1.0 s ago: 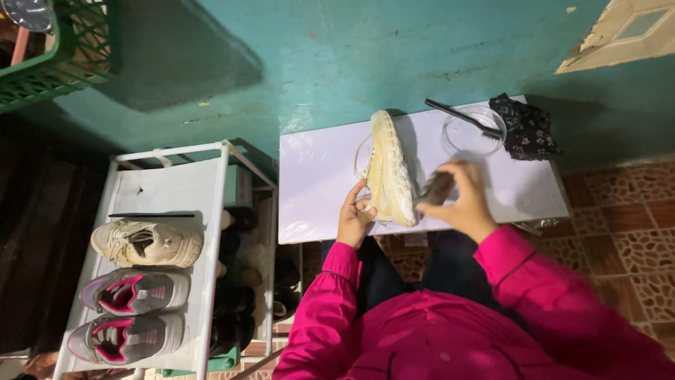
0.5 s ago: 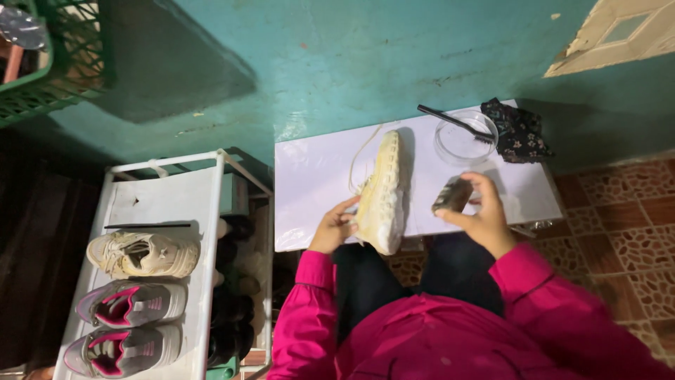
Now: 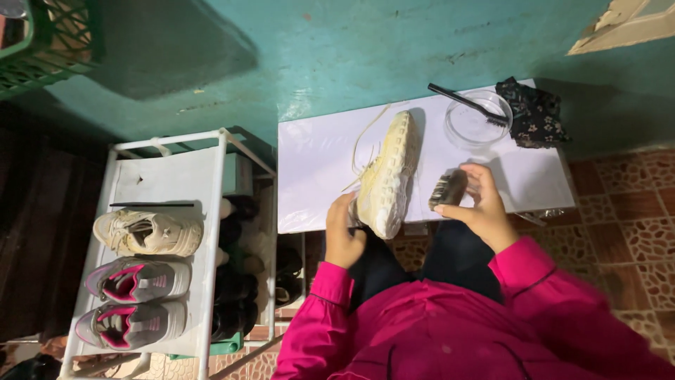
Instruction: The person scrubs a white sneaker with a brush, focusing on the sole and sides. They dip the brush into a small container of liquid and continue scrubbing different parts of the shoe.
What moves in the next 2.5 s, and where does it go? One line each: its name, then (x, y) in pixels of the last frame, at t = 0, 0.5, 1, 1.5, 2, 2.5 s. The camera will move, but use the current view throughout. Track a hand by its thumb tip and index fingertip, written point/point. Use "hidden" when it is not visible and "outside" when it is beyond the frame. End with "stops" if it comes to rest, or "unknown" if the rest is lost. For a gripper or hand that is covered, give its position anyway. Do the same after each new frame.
small dark scrub brush: (448, 189) (436, 191) (415, 193) (413, 197) (412, 187) (415, 185)
left hand: (357, 230)/(355, 190) (360, 221)/(360, 191) (362, 203)/(362, 191) stops
right hand: (437, 212)/(465, 165) (429, 204)/(450, 166) (409, 199)/(425, 177) (406, 210)/(410, 184) (406, 205)/(418, 172) (415, 197)/(422, 167)

